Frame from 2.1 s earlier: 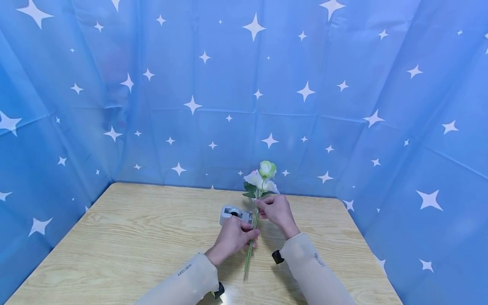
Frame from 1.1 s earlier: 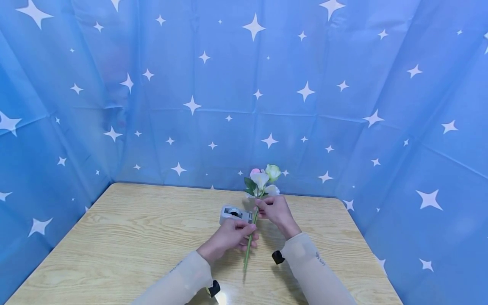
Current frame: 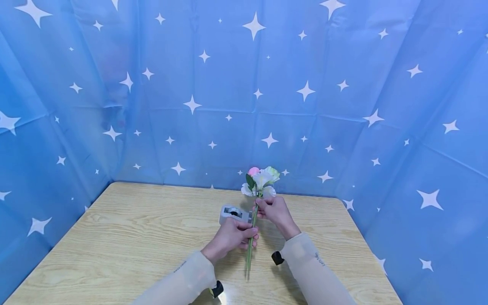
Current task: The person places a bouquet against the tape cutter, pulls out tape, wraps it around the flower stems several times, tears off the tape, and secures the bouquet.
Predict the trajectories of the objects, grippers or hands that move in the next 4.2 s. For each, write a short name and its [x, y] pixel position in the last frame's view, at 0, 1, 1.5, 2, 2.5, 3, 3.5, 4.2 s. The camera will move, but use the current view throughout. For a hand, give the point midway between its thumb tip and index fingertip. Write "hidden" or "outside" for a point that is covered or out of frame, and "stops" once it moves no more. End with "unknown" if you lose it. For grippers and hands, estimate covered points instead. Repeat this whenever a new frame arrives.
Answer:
left hand: [264, 231] [265, 233] [264, 234] [265, 235] [264, 235] [263, 235] [256, 228] [250, 221]
right hand: [261, 203] [262, 209] [260, 210] stops

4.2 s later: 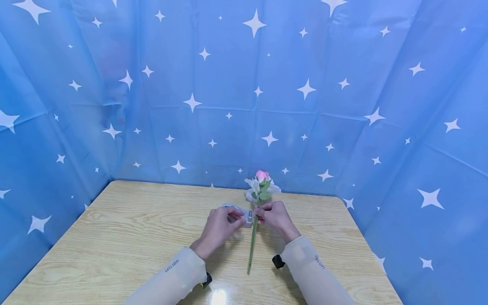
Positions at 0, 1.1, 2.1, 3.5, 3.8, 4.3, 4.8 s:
artificial flower bouquet: [258, 204] [257, 207] [259, 208] [263, 197] [263, 195] [263, 191] [262, 188]
left hand: [250, 219] [238, 211] [238, 210] [260, 221] [264, 232] stops
right hand: [261, 211] [261, 217] [264, 218] [266, 203] [266, 200] [264, 198] [263, 196]

